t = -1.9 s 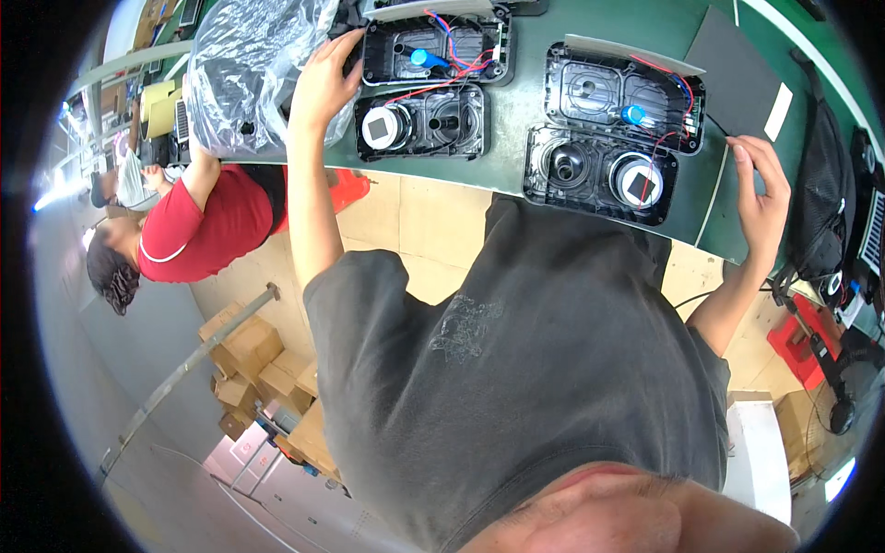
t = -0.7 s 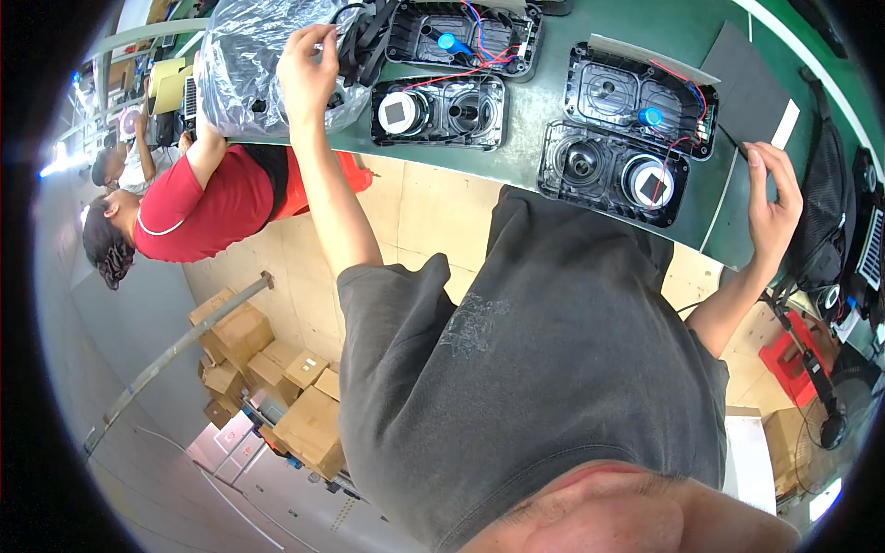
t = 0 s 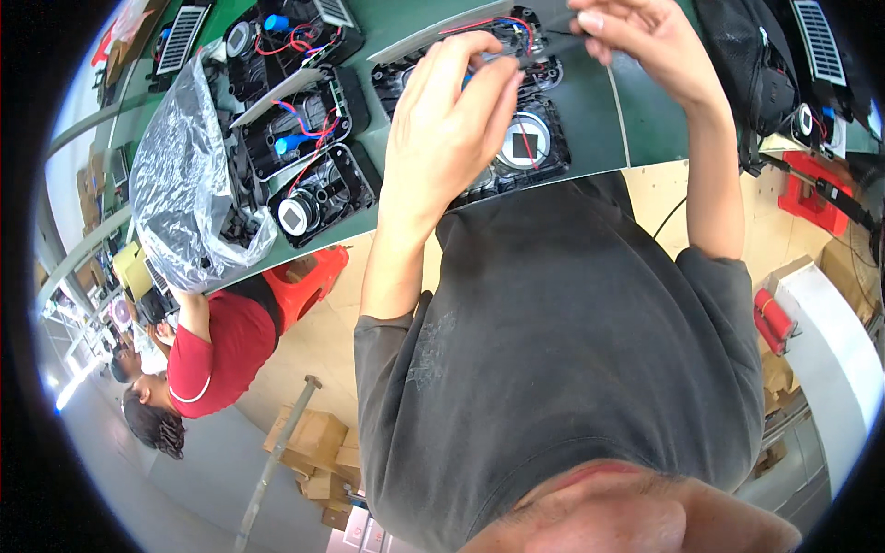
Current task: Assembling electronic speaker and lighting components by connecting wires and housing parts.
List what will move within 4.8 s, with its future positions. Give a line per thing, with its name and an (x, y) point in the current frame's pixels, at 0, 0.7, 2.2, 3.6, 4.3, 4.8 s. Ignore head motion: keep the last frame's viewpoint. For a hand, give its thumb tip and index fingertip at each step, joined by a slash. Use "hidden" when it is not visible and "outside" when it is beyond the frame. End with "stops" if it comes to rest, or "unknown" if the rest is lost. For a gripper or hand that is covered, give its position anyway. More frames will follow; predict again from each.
open black speaker housing with wires: (491, 113) (491, 116) (486, 113) (476, 104) outside outside
black carrying strap: (501, 58) hidden (501, 36) outside hidden hidden
thin black stick tool: (559, 32) (534, 4) hidden hidden hidden hidden
left hand: (507, 78)/(510, 61) (495, 56)/(491, 43) (533, 56)/(518, 22) (528, 202)/(494, 158) outside outside
right hand: (581, 22)/(566, 5) (554, 13)/outside outside unknown

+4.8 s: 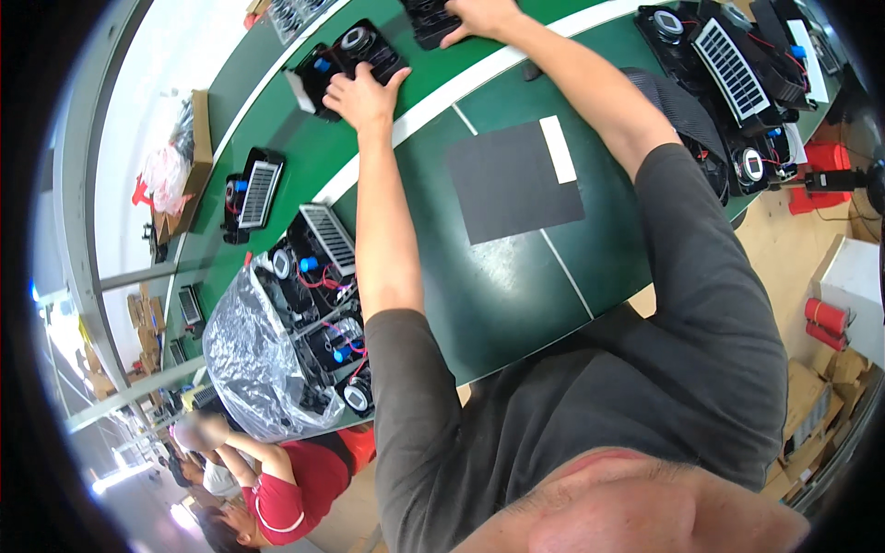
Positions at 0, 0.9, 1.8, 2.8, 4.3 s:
open black speaker housing with wires: (431, 19) (477, 317) (472, 330) (475, 330) (483, 323)
left hand: (408, 73)/(367, 72) (507, 368)/(464, 312) (466, 284)/(469, 262) (463, 276)/(461, 263) (467, 272)/(475, 254)
right hand: (445, 45)/(464, 12) (554, 336)/(504, 322) (495, 297)/(491, 271) (484, 263)/(478, 262) (574, 198)/(570, 177)

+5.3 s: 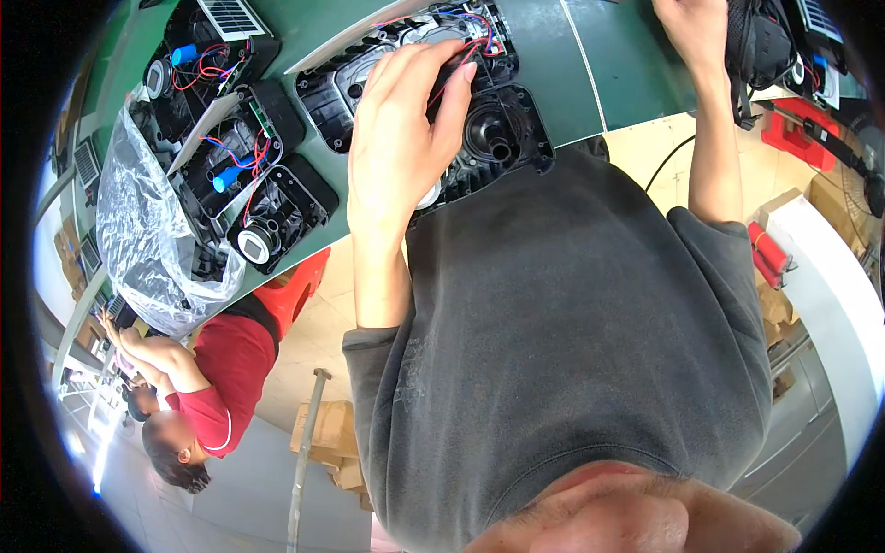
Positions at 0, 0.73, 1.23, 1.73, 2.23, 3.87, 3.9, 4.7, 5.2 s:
open black speaker housing with wires: (442, 104) (428, 116) (436, 119) (440, 120) (441, 121) (450, 113) (452, 112) stops
left hand: (468, 63)/(457, 47) (456, 66)/(450, 60) (459, 66)/(457, 53) (504, 106)/(462, 52) (508, 97)/(472, 48) (482, 82)/(478, 57) (484, 83)/(479, 61) (483, 87)/(483, 69) (513, 99)/(503, 62)
right hand: outside (460, 49)/(436, 28) (480, 56)/(472, 42) (487, 65)/(484, 46) (498, 67)/(502, 52) (521, 68)/(522, 41) (526, 69)/(527, 37) (515, 69)/(514, 50) (531, 62)/(524, 47)

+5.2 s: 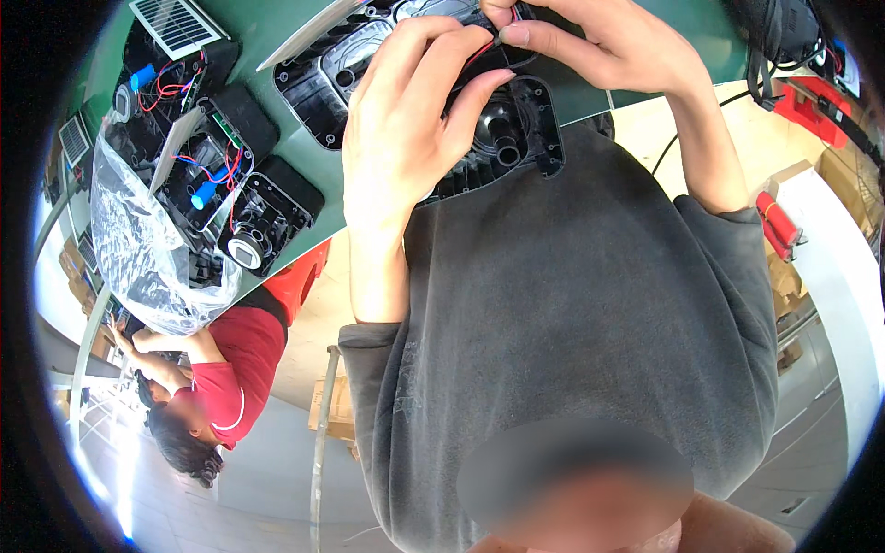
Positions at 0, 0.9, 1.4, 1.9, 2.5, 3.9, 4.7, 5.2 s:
open black speaker housing with wires: (436, 97) (435, 96) (433, 94) (435, 89) (442, 86) (454, 79) (440, 84) (461, 93)
left hand: (502, 78)/(486, 37) (496, 74)/(494, 48) (493, 79)/(487, 49) (492, 75)/(486, 40) (475, 52)/outside (497, 79)/outside (232, 208)/(196, 205) (469, 162)/(445, 114)
right hand: (519, 36)/(510, 19) (545, 45)/(546, 27) (540, 50)/(540, 39) (514, 25)/(501, 7) outside (537, 60)/(512, 21) (524, 95)/(528, 57) (560, 104)/(563, 63)

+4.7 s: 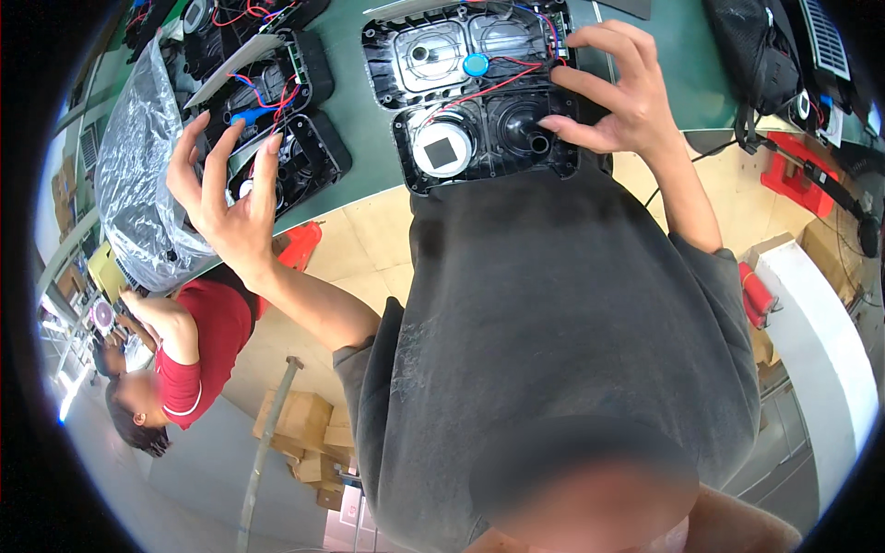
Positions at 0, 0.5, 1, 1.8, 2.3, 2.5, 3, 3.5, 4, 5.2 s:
open black speaker housing with wires: (477, 94) (495, 103) (488, 108) (504, 98) (491, 42) (497, 43) (460, 41) (466, 37) (466, 37) (474, 47)
black carrying strap: hidden hidden hidden hidden hidden hidden (130, 146) (537, 45) (549, 8) outside
left hand: (272, 135)/(242, 117) (503, 144)/(500, 93) (557, 186)/(563, 102) (573, 189)/(561, 112) (588, 101)/(535, 34) (392, 44)/(369, 33) (137, 146)/(138, 149) (536, 67)/(522, 43) (558, 60)/(563, 21) outside
right hand: (552, 109)/(562, 77) (581, 117)/(591, 82) (582, 134)/(594, 102) (565, 146)/(584, 99) (552, 126)/(570, 48) (558, 131)/(581, 44) (558, 86)/(564, 35) (573, 18)/(530, 8) (569, 11)/outside outside

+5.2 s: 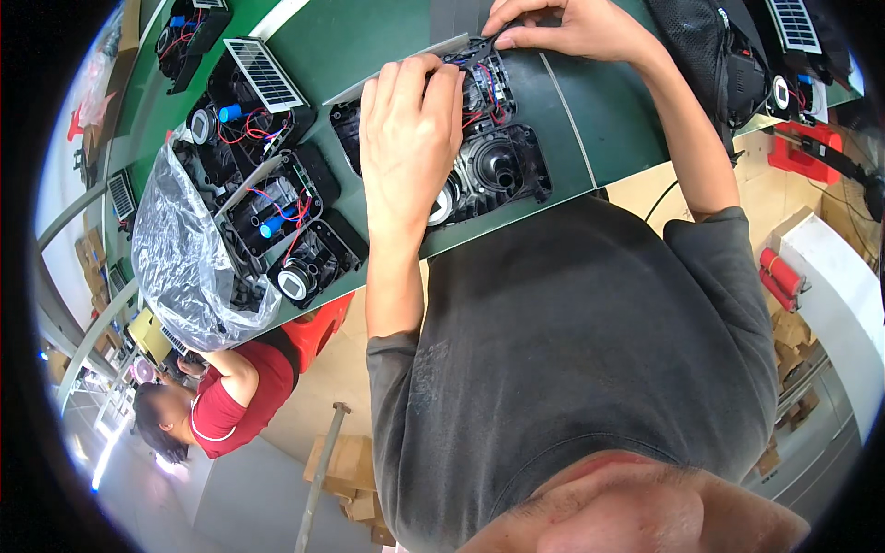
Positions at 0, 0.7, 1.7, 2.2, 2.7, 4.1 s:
black carrying strap: (474, 50) (471, 44) (457, 36) (448, 38) stops
left hand: (455, 81)/(450, 70) (459, 75)/(452, 67) (448, 66)/(436, 66) (447, 68)/(437, 65) (439, 61)/(432, 56) (446, 64)/(436, 65)
right hand: (507, 42)/(493, 31) (501, 35)/(494, 25) (483, 27)/(486, 17) (475, 22)/(482, 13) (476, 18)/(480, 12) (472, 17)/(469, 9)

